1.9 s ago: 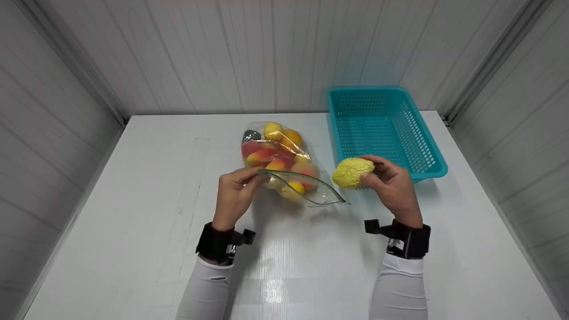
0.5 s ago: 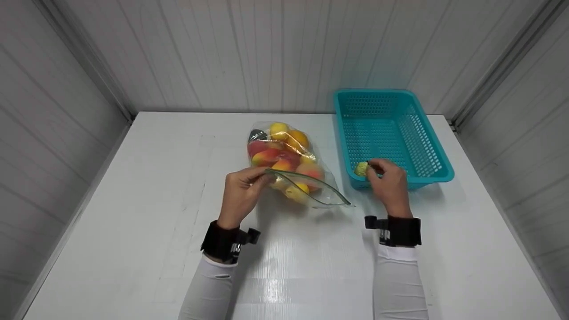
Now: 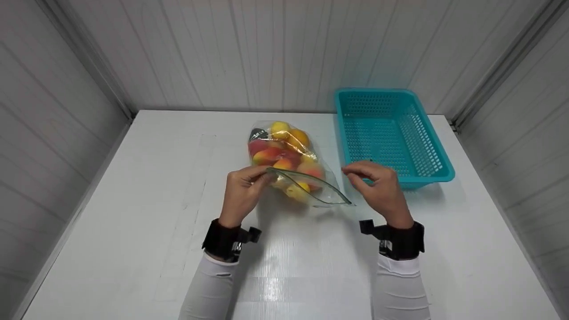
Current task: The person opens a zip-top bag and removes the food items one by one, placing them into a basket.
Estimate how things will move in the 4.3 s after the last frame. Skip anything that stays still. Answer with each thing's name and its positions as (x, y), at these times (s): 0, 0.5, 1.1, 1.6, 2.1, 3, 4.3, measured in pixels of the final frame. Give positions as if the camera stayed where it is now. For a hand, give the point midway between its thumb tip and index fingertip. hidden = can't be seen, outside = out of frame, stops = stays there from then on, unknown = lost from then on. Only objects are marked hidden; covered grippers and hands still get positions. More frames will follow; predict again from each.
yellow toy pear: (299, 190) (299, 190) (299, 190) (298, 195) (302, 195) (312, 192) hidden
right hand: (342, 171) (306, 188) (289, 188) (292, 194) (295, 194) (307, 188) unknown

